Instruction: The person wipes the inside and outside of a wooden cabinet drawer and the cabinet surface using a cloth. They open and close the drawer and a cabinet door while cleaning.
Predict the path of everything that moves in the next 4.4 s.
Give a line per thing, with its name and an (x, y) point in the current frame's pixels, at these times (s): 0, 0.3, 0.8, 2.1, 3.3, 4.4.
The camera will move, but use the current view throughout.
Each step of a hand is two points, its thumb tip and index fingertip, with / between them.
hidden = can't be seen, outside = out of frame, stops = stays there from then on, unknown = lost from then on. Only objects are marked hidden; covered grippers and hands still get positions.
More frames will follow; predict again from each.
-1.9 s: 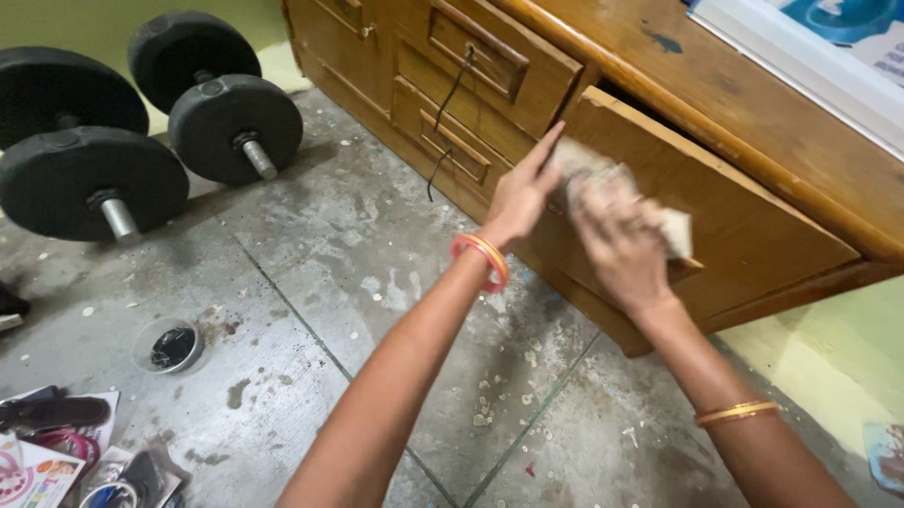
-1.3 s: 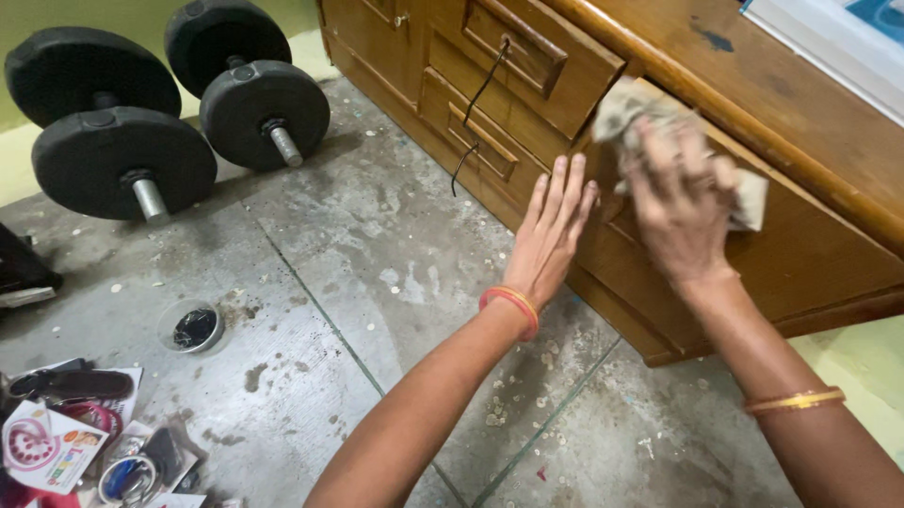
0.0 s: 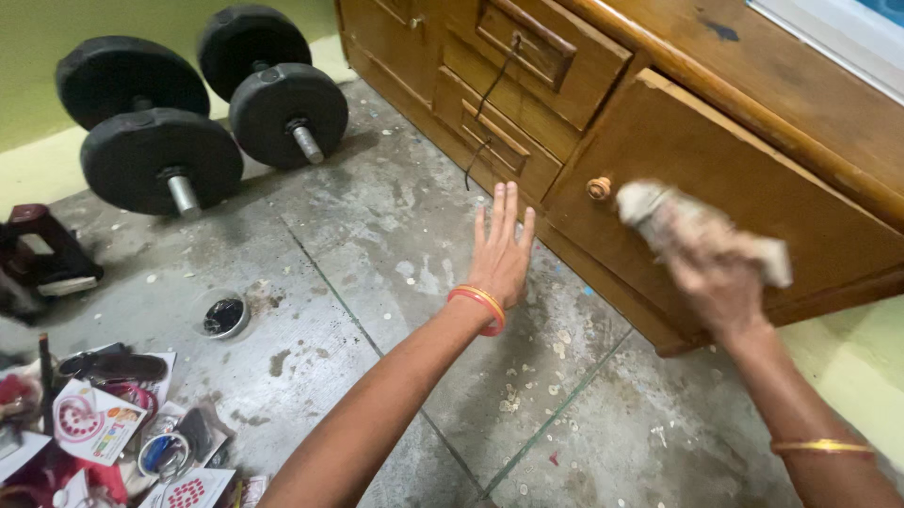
beige cleaning cloth: (689, 226) (676, 218) (589, 167) (559, 221) (848, 203) (707, 103)
left hand: (516, 260)/(527, 207) (514, 268)/(525, 209) (507, 281)/(508, 215) (506, 277)/(511, 240) (625, 267)/(625, 175) (606, 237)/(601, 139)
right hand: (673, 243)/(662, 221) (658, 234)/(647, 208) (556, 198)/(563, 165) (555, 253)/(547, 224) (808, 210)/(816, 204) (672, 101)/(668, 54)

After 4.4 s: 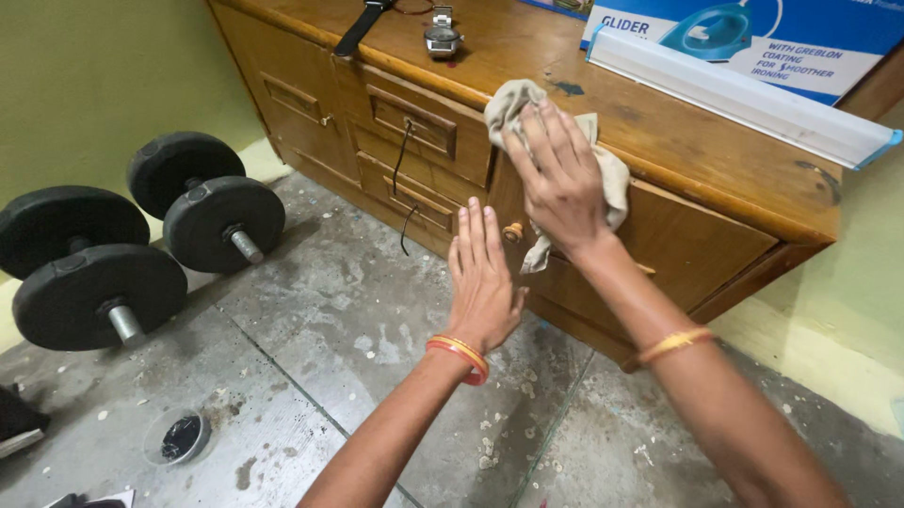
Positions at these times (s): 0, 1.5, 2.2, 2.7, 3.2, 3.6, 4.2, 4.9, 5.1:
beige cleaning cloth: (562, 162) (549, 253) (475, 204) (526, 283) (576, 330) (441, 236) (528, 300) (389, 186) (474, 129)
left hand: (520, 290)/(484, 208) (473, 320)/(437, 247) (444, 321)/(394, 256) (439, 336)/(391, 269) (418, 348)/(388, 283) (399, 333)/(353, 278) (400, 326)/(344, 270) (153, 279)/(224, 268) (177, 290)/(237, 286)
right hand: (534, 165)/(516, 129) (531, 261)/(518, 232) (450, 216)/(436, 181) (518, 309)/(480, 274) (561, 347)/(532, 312) (422, 241)/(401, 223) (495, 301)/(475, 277) (348, 203)/(326, 184) (472, 135)/(458, 111)

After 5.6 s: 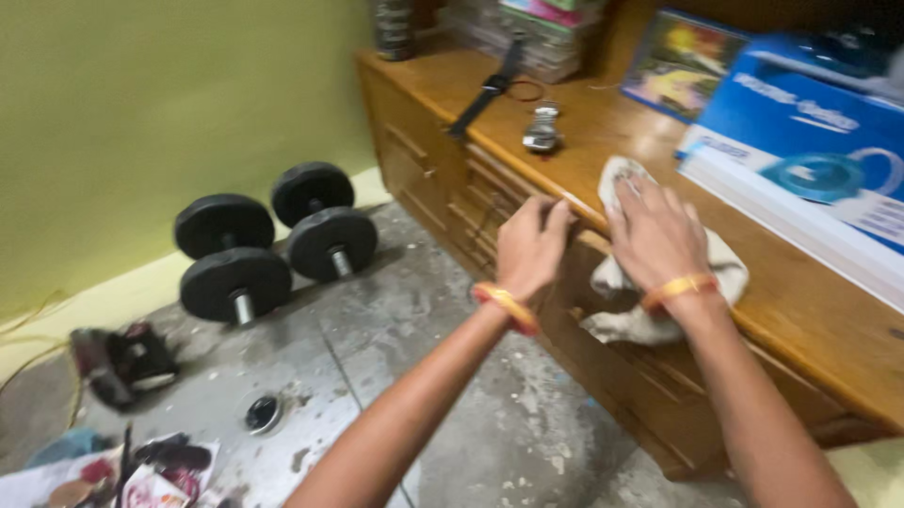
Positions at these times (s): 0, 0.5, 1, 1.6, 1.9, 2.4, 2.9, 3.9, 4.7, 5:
beige cleaning cloth: (664, 261) (891, 342) (878, 328) (860, 303) (849, 293) (853, 292) (860, 297) (853, 295) (826, 278) (872, 320)
white tube light with blue ends: (805, 229) (805, 229) (791, 241) (721, 170) (770, 221) (765, 233) (765, 233) (742, 217) (624, 153) (625, 154)
small passport photo: hidden hidden hidden (753, 198) hidden hidden hidden hidden (619, 187) (617, 188)
left hand: (560, 209)/(558, 212) (810, 221)/(835, 209) (735, 222)/(761, 203) (668, 183)/(667, 155) (715, 217)/(715, 191) (731, 227)/(733, 210) (727, 219)/(726, 210) (700, 229)/(703, 204) (613, 182)/(595, 179) (614, 181)/(590, 173)
right hand: (615, 209)/(624, 186) (820, 303)/(820, 272) (815, 298)/(806, 261) (766, 272)/(747, 242) (758, 272)/(743, 241) (749, 271)/(750, 249) (752, 270)/(753, 248) (753, 268)/(747, 243) (733, 237)/(736, 207) (821, 290)/(841, 258)

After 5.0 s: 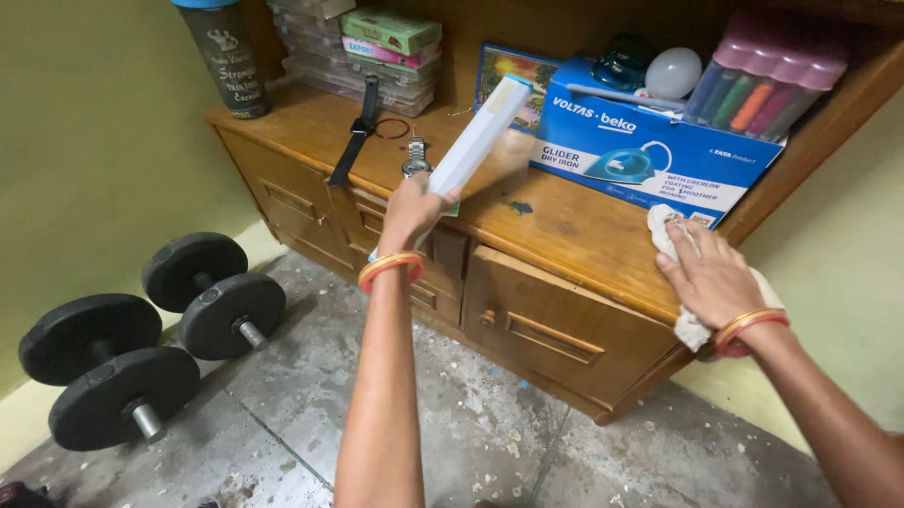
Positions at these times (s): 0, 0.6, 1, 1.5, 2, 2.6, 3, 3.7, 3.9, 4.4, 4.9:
beige cleaning cloth: (702, 277) (573, 250) (635, 259) (581, 230) (543, 225) (667, 246) (695, 283) (772, 380) (768, 385) (772, 395) (788, 331)
white tube light with blue ends: (458, 164) (446, 191) (473, 206) (442, 170) (431, 164) (461, 181) (515, 207) (608, 213) (599, 209) (600, 207) (604, 204)
small passport photo: (452, 209) (441, 226) hidden hidden hidden hidden hidden hidden hidden hidden hidden
left hand: (456, 192)/(435, 184) (449, 214)/(428, 199) (465, 227)/(448, 194) (432, 197)/(431, 153) (430, 191)/(425, 140) (443, 205)/(456, 154) (499, 230)/(522, 180) (575, 219)/(597, 190) (557, 206)/(591, 186) (561, 208)/(588, 184) (590, 212)/(591, 184)
right hand: (659, 258)/(670, 222) (488, 268)/(470, 226) (553, 234)/(571, 199) (486, 209)/(513, 198) (454, 219)/(471, 206) (579, 228)/(582, 196) (687, 266)/(687, 237) (787, 358)/(785, 330) (780, 364)/(780, 340) (786, 374)/(786, 352) (805, 291)/(805, 269)

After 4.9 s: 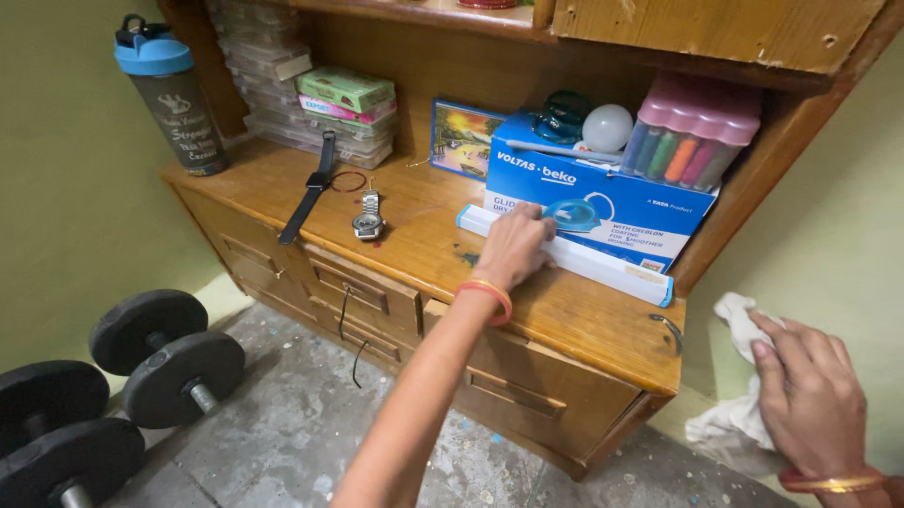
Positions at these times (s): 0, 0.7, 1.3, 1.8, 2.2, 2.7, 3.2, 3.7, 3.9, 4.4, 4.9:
beige cleaning cloth: (746, 388) (586, 326) (649, 354) (654, 348) (552, 341) (461, 264) (442, 205) (440, 213) (447, 214) (431, 219) (465, 238)
silver metal wristwatch: (367, 220) (363, 214) (501, 272) (585, 286) stops
left hand: (548, 263)/(547, 237) (402, 235)/(371, 216) (523, 283)/(489, 267) (587, 304)/(561, 293) (416, 250)/(403, 236) (356, 208)/(339, 190) (349, 206)/(335, 182) (347, 192)/(339, 184) (358, 194)/(345, 195) (349, 200)/(343, 209) (287, 248)/(296, 240)
right hand: (759, 347)/(757, 324) (481, 319)/(480, 278) (568, 317)/(568, 281) (648, 307)/(647, 284) (449, 290)/(455, 261) (396, 213)/(420, 190) (400, 176)/(400, 146) (405, 171)/(402, 157) (400, 171)/(399, 142) (376, 194)/(363, 174) (399, 191)/(406, 163)

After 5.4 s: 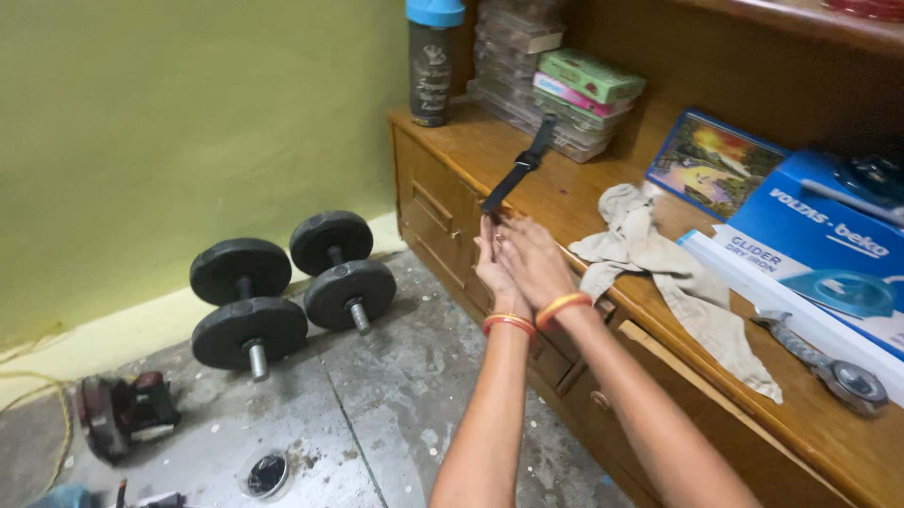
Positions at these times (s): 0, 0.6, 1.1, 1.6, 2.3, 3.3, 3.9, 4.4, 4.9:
beige cleaning cloth: (655, 264) (655, 264) hidden hidden hidden (615, 181) (563, 172) (512, 200) (679, 331)
black smartwatch: (527, 161) (527, 161) (527, 161) hidden hidden (534, 164) (526, 153) (493, 209) hidden
thin dark red bangle: (500, 235) (432, 301) (254, 447) (235, 481) (202, 499) stops
left hand: (478, 240)/(491, 218) (394, 310)/(423, 278) (225, 460)/(257, 430) (192, 495)/(226, 470) (154, 484)/(161, 472) (531, 200)/(511, 185) (500, 188)/(498, 182) (543, 176)/(542, 161) (645, 111)/(639, 113)
right hand: (510, 246)/(507, 228) (442, 336)/(424, 318) (368, 441)/(346, 429) (361, 471)/(341, 465) (376, 458)/(333, 439) (598, 198)/(603, 162) (532, 197)/(546, 169) (534, 252)/(534, 233) (697, 323)/(683, 326)

